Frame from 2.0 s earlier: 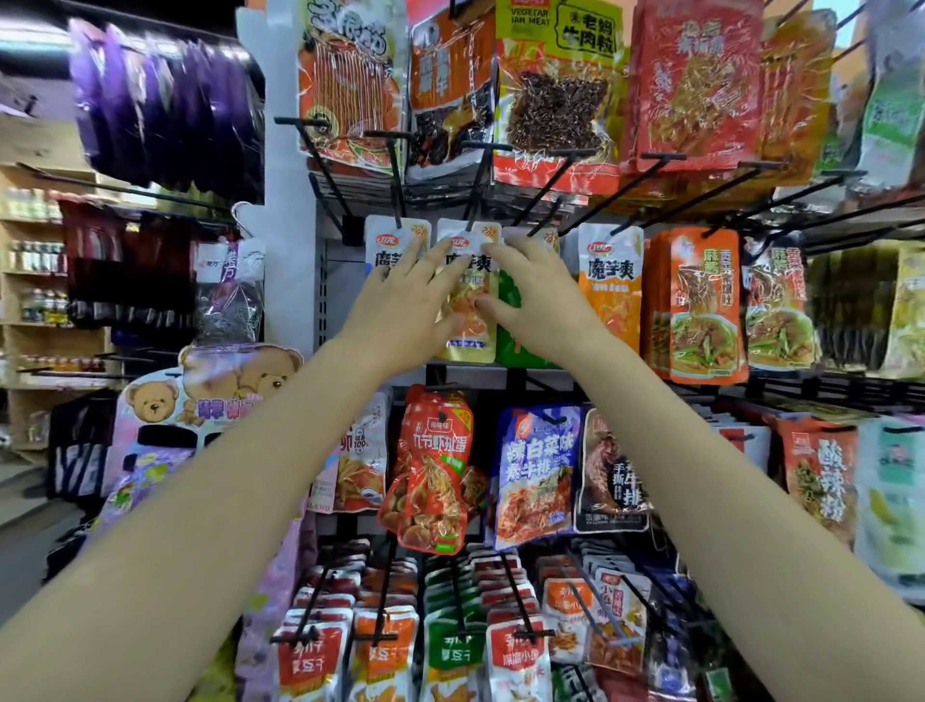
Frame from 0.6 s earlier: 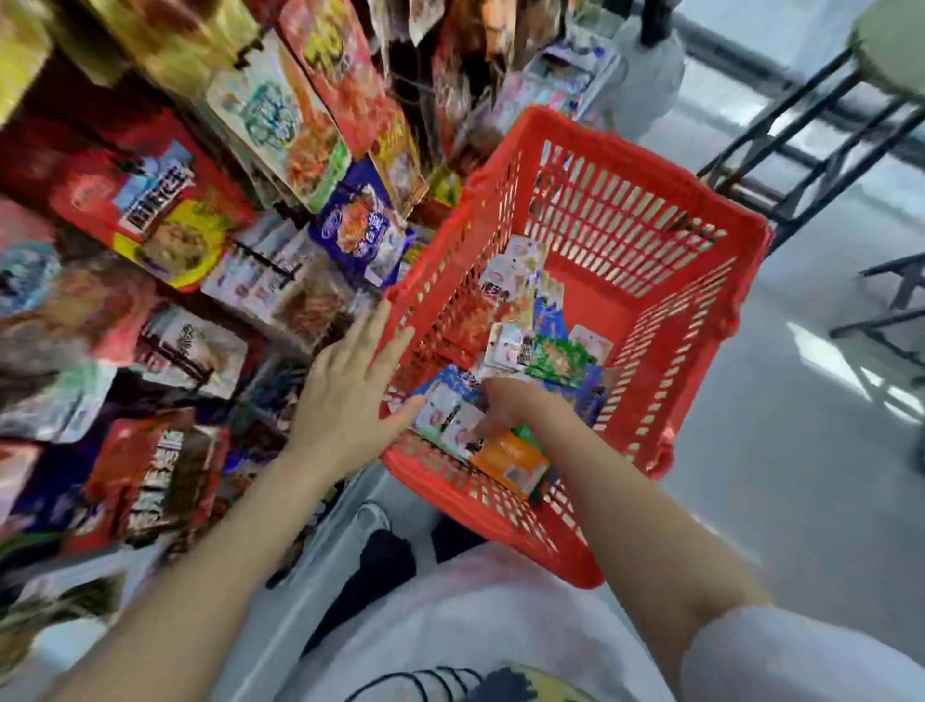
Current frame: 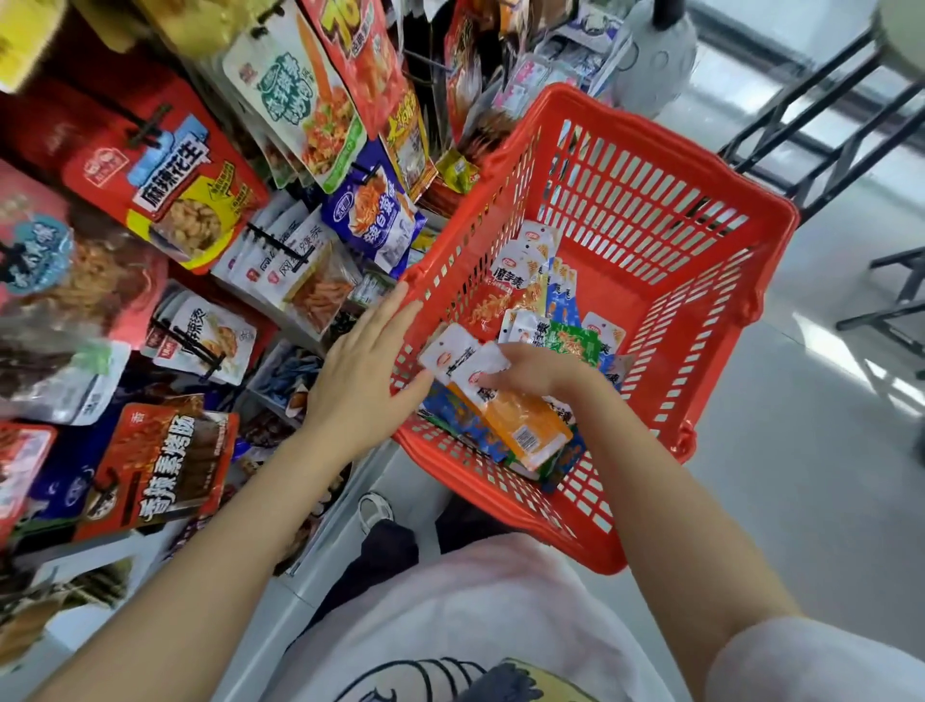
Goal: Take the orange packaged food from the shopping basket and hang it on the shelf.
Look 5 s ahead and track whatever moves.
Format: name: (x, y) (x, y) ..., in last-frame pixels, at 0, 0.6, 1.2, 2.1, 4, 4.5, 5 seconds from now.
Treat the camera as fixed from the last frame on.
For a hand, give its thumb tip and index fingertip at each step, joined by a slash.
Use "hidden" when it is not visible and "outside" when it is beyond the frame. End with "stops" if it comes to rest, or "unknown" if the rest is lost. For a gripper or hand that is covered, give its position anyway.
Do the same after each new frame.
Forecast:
orange snack packet: (513, 412) (467, 311) outside hidden hidden hidden hidden
orange snack packet: (454, 356) (381, 282) outside hidden hidden hidden hidden
left hand: (431, 366)/(415, 295) (382, 255)/(419, 234) outside unknown
right hand: (471, 375)/(489, 345) (417, 220)/(417, 198) outside unknown

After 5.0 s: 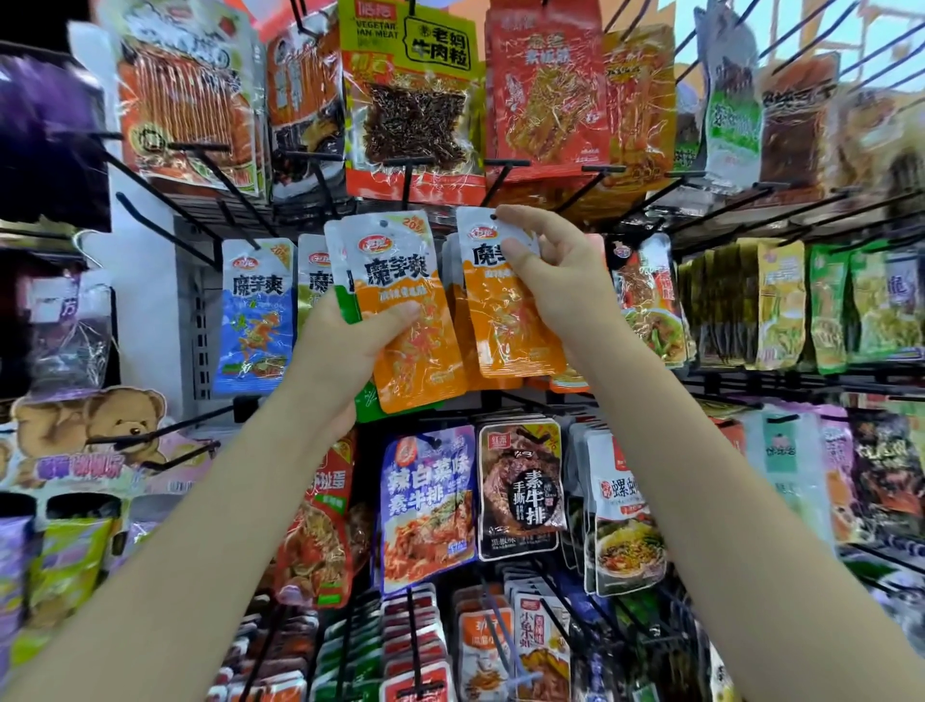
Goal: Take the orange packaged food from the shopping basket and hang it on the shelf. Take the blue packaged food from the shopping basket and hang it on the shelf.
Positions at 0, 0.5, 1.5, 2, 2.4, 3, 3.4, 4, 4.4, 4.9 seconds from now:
orange snack packet: (405, 311) (409, 315) (503, 303) (499, 314) (479, 357) stops
green snack packet: (351, 316) (348, 312) (394, 323) (389, 325) (411, 323) (404, 289) (410, 287) (395, 305) stops
left hand: (416, 303)/(397, 287) (421, 307)/(404, 292) (420, 283)/(405, 305) (419, 261)/(394, 298) (436, 294)/(422, 312) (399, 279)/(391, 293) (402, 279)/(393, 289) (389, 291)/(374, 294) (423, 318)/(424, 252) (436, 330)/(429, 276)
right hand: (508, 239)/(498, 212) (509, 242)/(499, 212) (509, 234)/(509, 206) (501, 246)/(501, 223) (425, 241)/(454, 204) (414, 213)/(411, 198) (417, 209)/(413, 195) (418, 236)/(425, 212) (462, 304)/(465, 259) (501, 322)/(507, 291)

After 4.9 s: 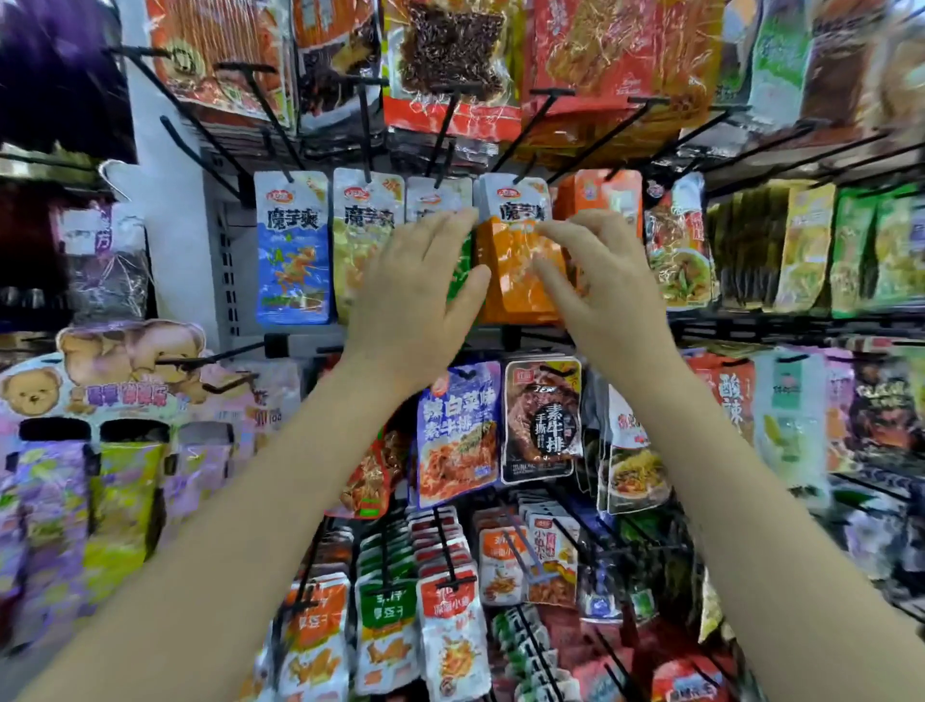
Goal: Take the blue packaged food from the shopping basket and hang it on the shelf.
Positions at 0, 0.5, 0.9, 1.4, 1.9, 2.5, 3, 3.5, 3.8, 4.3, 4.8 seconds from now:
left hand: (482, 263)/(471, 211) outside outside outside outside outside outside outside outside outside outside
right hand: (541, 257)/(546, 228) outside outside outside outside outside outside outside outside outside outside

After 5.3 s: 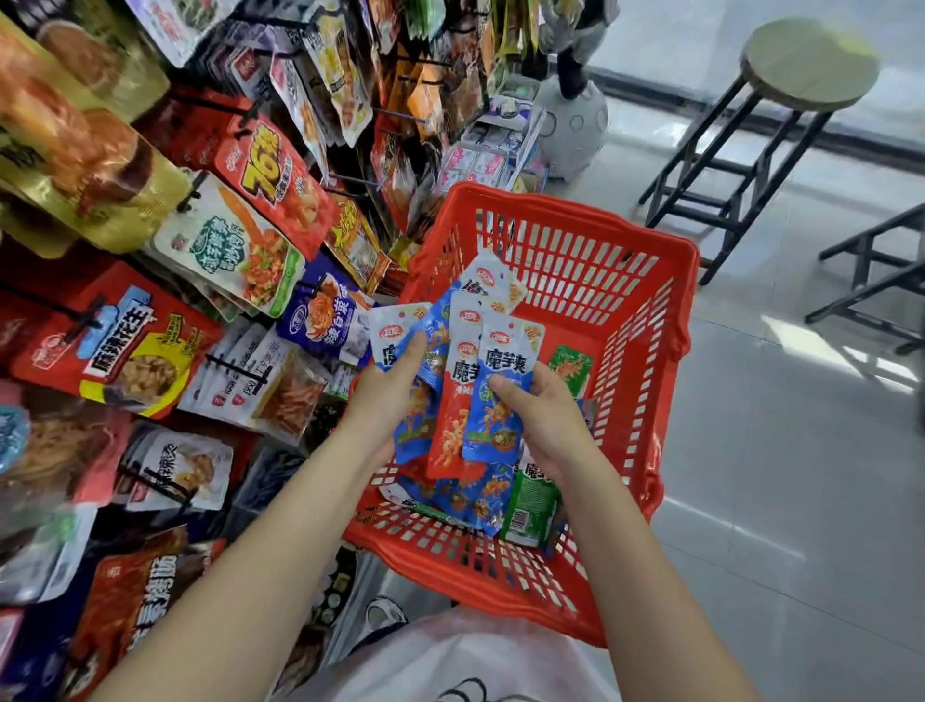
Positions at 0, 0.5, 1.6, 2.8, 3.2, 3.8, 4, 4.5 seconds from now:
blue snack packet: (500, 391) (472, 313) hidden hidden hidden hidden hidden hidden
red snack packet: (458, 401) (424, 338) hidden hidden hidden hidden hidden hidden
blue snack packet: (438, 333) (394, 284) hidden hidden hidden hidden hidden hidden
blue snack packet: (405, 379) (369, 371) hidden hidden hidden hidden hidden hidden
left hand: (434, 321)/(417, 353) (418, 369)/(425, 343) unknown
right hand: (489, 372)/(507, 354) (458, 302)/(464, 290) unknown

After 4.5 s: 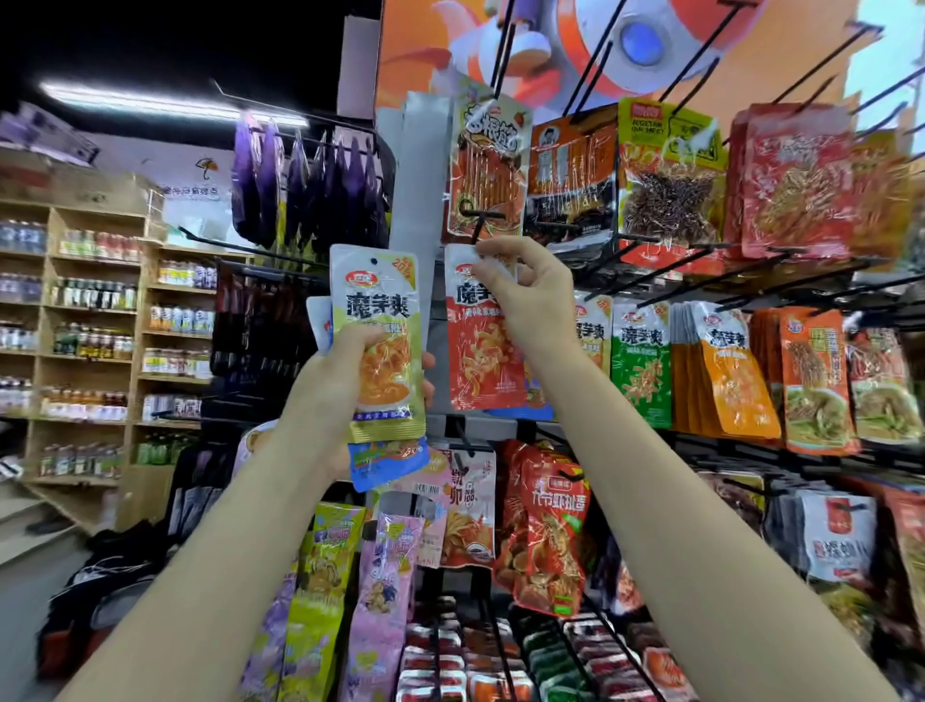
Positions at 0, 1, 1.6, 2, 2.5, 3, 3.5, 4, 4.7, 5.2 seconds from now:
yellow snack packet: (380, 343) (409, 346) (620, 358) (614, 348) (589, 396) stops
blue snack packet: hidden (352, 315) (515, 347) (530, 345) (570, 368) (553, 340) (542, 378) hidden hidden hidden
blue snack packet: (386, 460) (395, 472) (517, 465) (533, 460) (526, 412) (470, 376) (477, 374) (536, 334) (535, 348) (526, 352)
left hand: (387, 332)/(422, 349) (411, 344)/(418, 338) (531, 332)/(559, 376) (538, 336)/(570, 362) (607, 357)/(560, 359) (478, 325)/(478, 326) (489, 333)/(487, 336) (517, 353)/(512, 361) (520, 362)/(516, 372) (487, 364)/(483, 309)
right hand: (476, 264)/(477, 251) (498, 280)/(492, 268) (628, 289)/(637, 262) (624, 284)/(621, 270) (575, 310)/(572, 324) (555, 277)/(548, 257) (519, 299)/(513, 316) (547, 271)/(549, 261) (535, 279)/(534, 269) (514, 356)/(535, 291)

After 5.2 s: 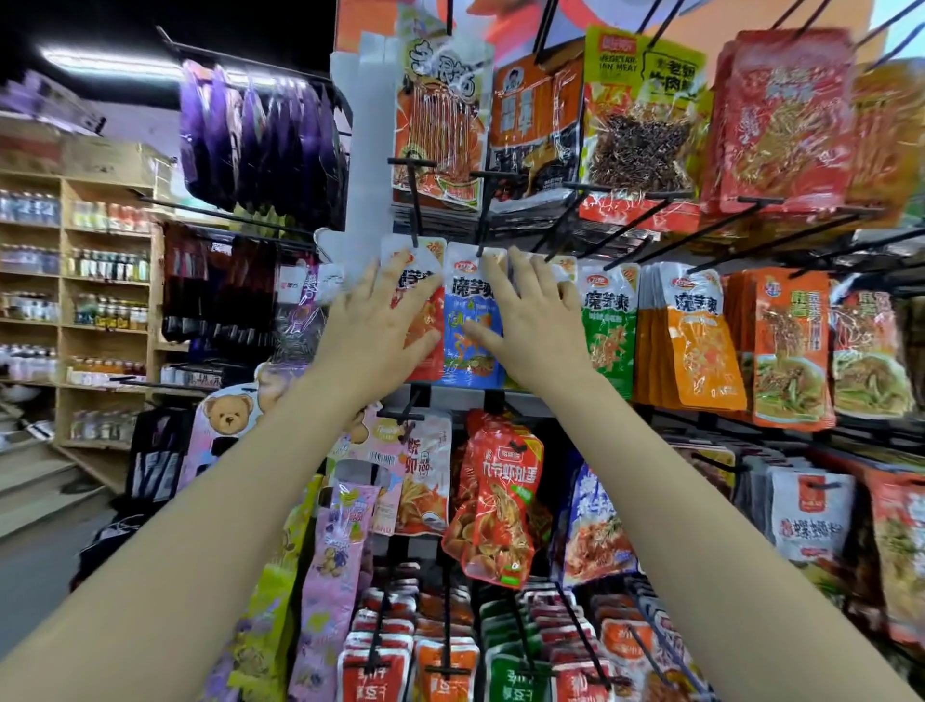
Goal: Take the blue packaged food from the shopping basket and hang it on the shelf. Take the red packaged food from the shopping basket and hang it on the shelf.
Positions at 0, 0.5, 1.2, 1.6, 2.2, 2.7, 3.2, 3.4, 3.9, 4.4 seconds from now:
left hand: (436, 329)/(434, 271) (627, 448)/(622, 400) outside outside outside outside outside outside outside outside
right hand: (465, 321)/(490, 252) (685, 451)/(677, 422) outside outside outside outside outside outside outside outside

